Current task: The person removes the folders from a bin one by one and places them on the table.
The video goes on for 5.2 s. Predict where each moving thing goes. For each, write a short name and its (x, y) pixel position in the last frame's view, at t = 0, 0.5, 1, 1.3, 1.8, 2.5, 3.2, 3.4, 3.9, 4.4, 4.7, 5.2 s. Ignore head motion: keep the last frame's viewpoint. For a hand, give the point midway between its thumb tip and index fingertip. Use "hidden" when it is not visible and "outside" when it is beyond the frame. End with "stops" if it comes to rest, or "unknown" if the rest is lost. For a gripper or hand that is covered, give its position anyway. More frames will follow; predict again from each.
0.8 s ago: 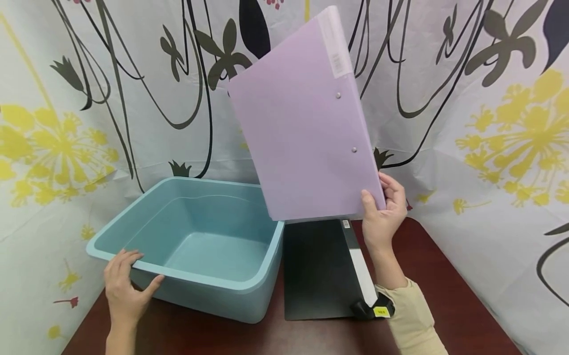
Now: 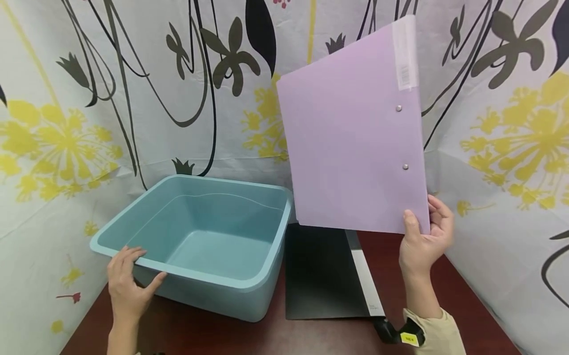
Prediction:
light purple folder: (354, 138) (371, 148) (387, 167) (391, 181) (396, 199) (413, 224) (414, 241) (413, 243) (412, 248) (410, 254) (405, 259) (402, 265)
right hand: (423, 203) (441, 210) (453, 218) (454, 224) (461, 237) (480, 250) (476, 255) (474, 256) (471, 259) (470, 262) (466, 267) (467, 277)

